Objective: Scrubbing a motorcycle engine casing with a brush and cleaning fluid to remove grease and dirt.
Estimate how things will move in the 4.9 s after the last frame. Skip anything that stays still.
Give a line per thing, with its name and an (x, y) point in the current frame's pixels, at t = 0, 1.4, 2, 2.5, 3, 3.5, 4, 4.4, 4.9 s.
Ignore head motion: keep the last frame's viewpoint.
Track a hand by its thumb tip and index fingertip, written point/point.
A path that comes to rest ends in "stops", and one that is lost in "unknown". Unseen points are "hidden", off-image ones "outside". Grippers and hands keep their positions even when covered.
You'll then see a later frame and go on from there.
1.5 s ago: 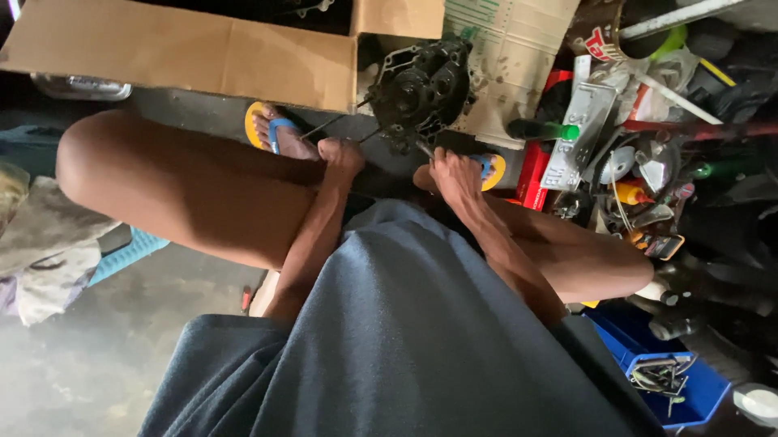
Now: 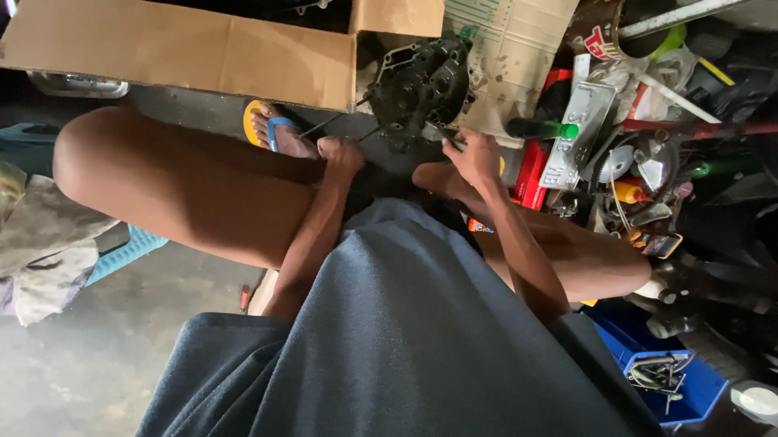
small dark cleaning brush: (451, 140) (426, 138) (431, 135) (450, 133) (429, 141) (430, 142) (415, 137) (426, 140) (432, 136)
right hand: (442, 142)/(457, 146) (428, 148)/(437, 140) (435, 132)/(448, 131) (441, 136)/(453, 136) (428, 150)/(438, 144) (431, 150)/(432, 142) (421, 160)/(415, 137) (432, 152)/(427, 141) (440, 144)/(432, 137)

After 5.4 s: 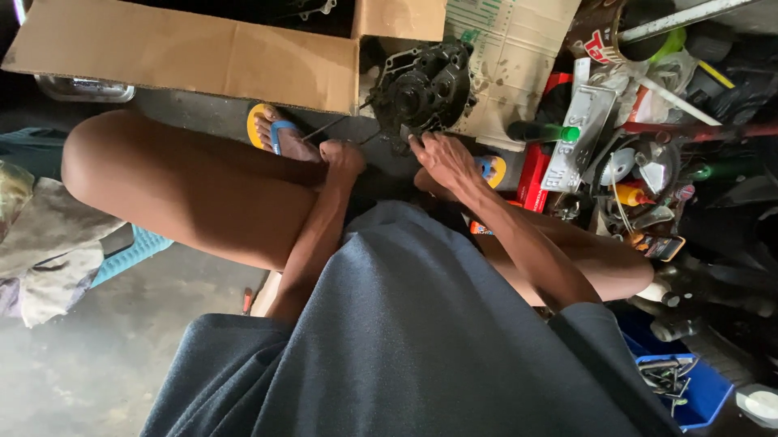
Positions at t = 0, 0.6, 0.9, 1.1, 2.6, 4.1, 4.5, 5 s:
small dark cleaning brush: (415, 140) (411, 132) (426, 130) (427, 135) (453, 135) (449, 112) (441, 115) (450, 108)
left hand: (350, 167)/(343, 163) (350, 160)/(344, 162) (351, 158)/(344, 161) (351, 159)/(344, 159) (347, 169)/(343, 167) (350, 170)/(343, 167) (346, 145)/(345, 156) (354, 152)/(349, 162)
right hand: (421, 148)/(414, 138) (414, 146)/(414, 136) (424, 139)/(420, 130) (429, 146)/(426, 139) (450, 138)/(450, 131) (446, 106)/(440, 107) (432, 109)/(430, 108) (440, 105)/(438, 104)

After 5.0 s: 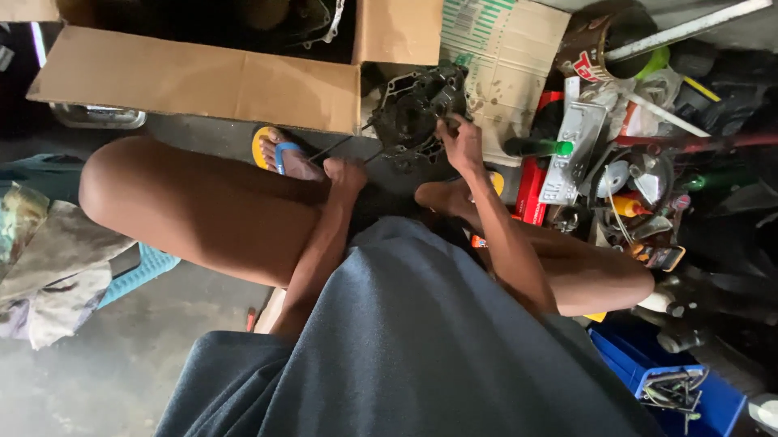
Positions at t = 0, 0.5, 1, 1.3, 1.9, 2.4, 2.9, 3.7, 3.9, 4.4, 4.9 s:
small dark cleaning brush: (449, 125) (438, 122) (439, 124) (431, 134) (434, 129) (432, 119) (431, 130) (427, 124) (427, 121) (430, 119) (423, 120)
left hand: (358, 168)/(353, 178) (354, 174)/(350, 181) (350, 171)/(348, 175) (347, 181)/(342, 187) stops
right hand: (439, 122)/(437, 121) (431, 117)/(429, 124) (431, 120)/(429, 124) (420, 126)/(422, 135) (421, 123)/(423, 136) (426, 113)/(426, 122) (418, 125)/(425, 133) (419, 115)/(419, 131) (418, 117)/(425, 132) (418, 117)/(426, 133) (411, 112)/(423, 136)

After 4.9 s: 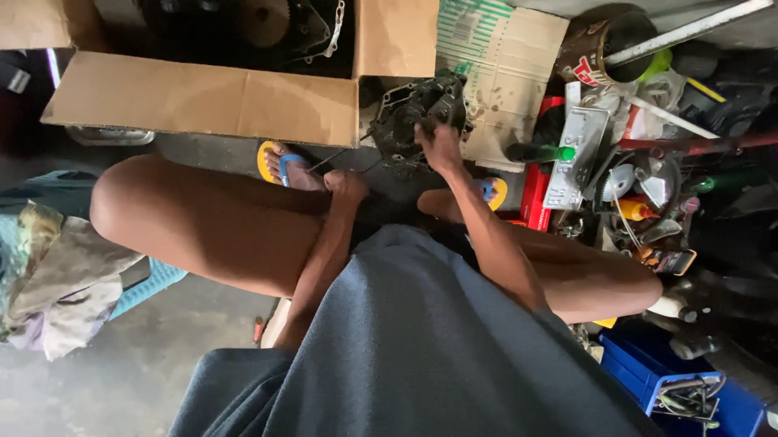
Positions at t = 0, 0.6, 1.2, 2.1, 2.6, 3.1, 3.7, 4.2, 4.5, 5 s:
small dark cleaning brush: (427, 127) (433, 121) (424, 129) (427, 129) (433, 122) (436, 122) (434, 125) (443, 116) (472, 116) (431, 135)
left hand: (357, 191)/(351, 190) (345, 179)/(348, 182) (356, 185)/(350, 192) (355, 187)/(350, 189) (358, 185)/(350, 184) (359, 193)/(347, 190) (354, 188)/(348, 187) stops
right hand: (415, 120)/(428, 143) (422, 118)/(432, 136) (415, 131)/(427, 147) (418, 129)/(421, 127) (418, 119)/(423, 133) (422, 123)/(427, 137) (420, 123)/(426, 139) (432, 117)/(439, 127) (461, 111)/(456, 108) (423, 132)/(426, 129)

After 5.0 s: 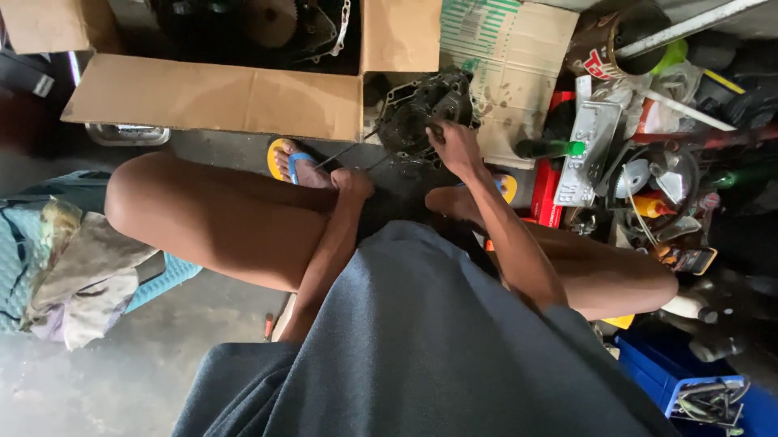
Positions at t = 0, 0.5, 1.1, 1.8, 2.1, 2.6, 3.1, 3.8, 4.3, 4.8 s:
small dark cleaning brush: (436, 130) (440, 132) (440, 131) (444, 133) (440, 112) (462, 117) (441, 121) (429, 112) (441, 124) (430, 113)
right hand: (428, 127)/(432, 125) (431, 133)/(434, 124) (432, 127)/(435, 120) (433, 127)/(429, 128) (428, 101)/(431, 129) (456, 110)/(459, 122) (433, 122)/(437, 115) (426, 117)/(432, 113) (439, 128)/(444, 125) (426, 112)/(433, 115)

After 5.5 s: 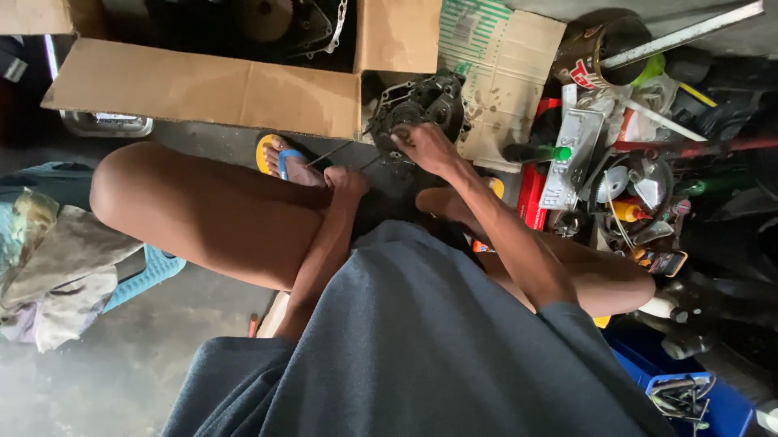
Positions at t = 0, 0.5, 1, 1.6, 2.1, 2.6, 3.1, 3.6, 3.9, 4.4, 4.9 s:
small dark cleaning brush: (401, 134) (412, 110) (416, 121) (429, 137) (418, 141) (448, 130) (451, 140) (477, 118) (477, 125) (466, 112) (461, 111)
right hand: (392, 136)/(394, 126) (400, 105)/(404, 121) (406, 113)/(411, 127) (418, 130)/(416, 136) (408, 137)/(407, 137) (438, 125)/(433, 122) (440, 138)/(438, 144) (472, 120)/(473, 120) (470, 123)/(471, 121) (459, 105)/(461, 114) (459, 104)/(461, 112)

